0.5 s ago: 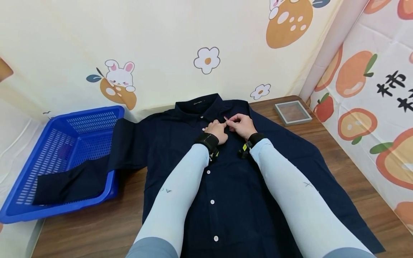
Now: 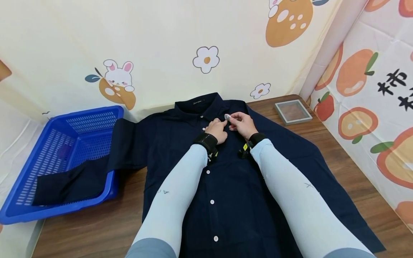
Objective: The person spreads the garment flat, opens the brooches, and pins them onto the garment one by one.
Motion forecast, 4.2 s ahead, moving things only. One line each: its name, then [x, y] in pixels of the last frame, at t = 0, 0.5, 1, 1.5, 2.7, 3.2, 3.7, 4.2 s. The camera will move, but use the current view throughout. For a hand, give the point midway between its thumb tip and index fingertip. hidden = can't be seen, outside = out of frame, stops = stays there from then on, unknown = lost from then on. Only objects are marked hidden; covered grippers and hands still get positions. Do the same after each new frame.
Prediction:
left hand: [227, 125] [227, 125] [228, 124] [228, 124] [218, 128] [194, 129] [190, 134] unknown
right hand: [229, 118] [230, 119] [229, 119] [228, 119] [229, 119] [234, 121] [235, 127] unknown

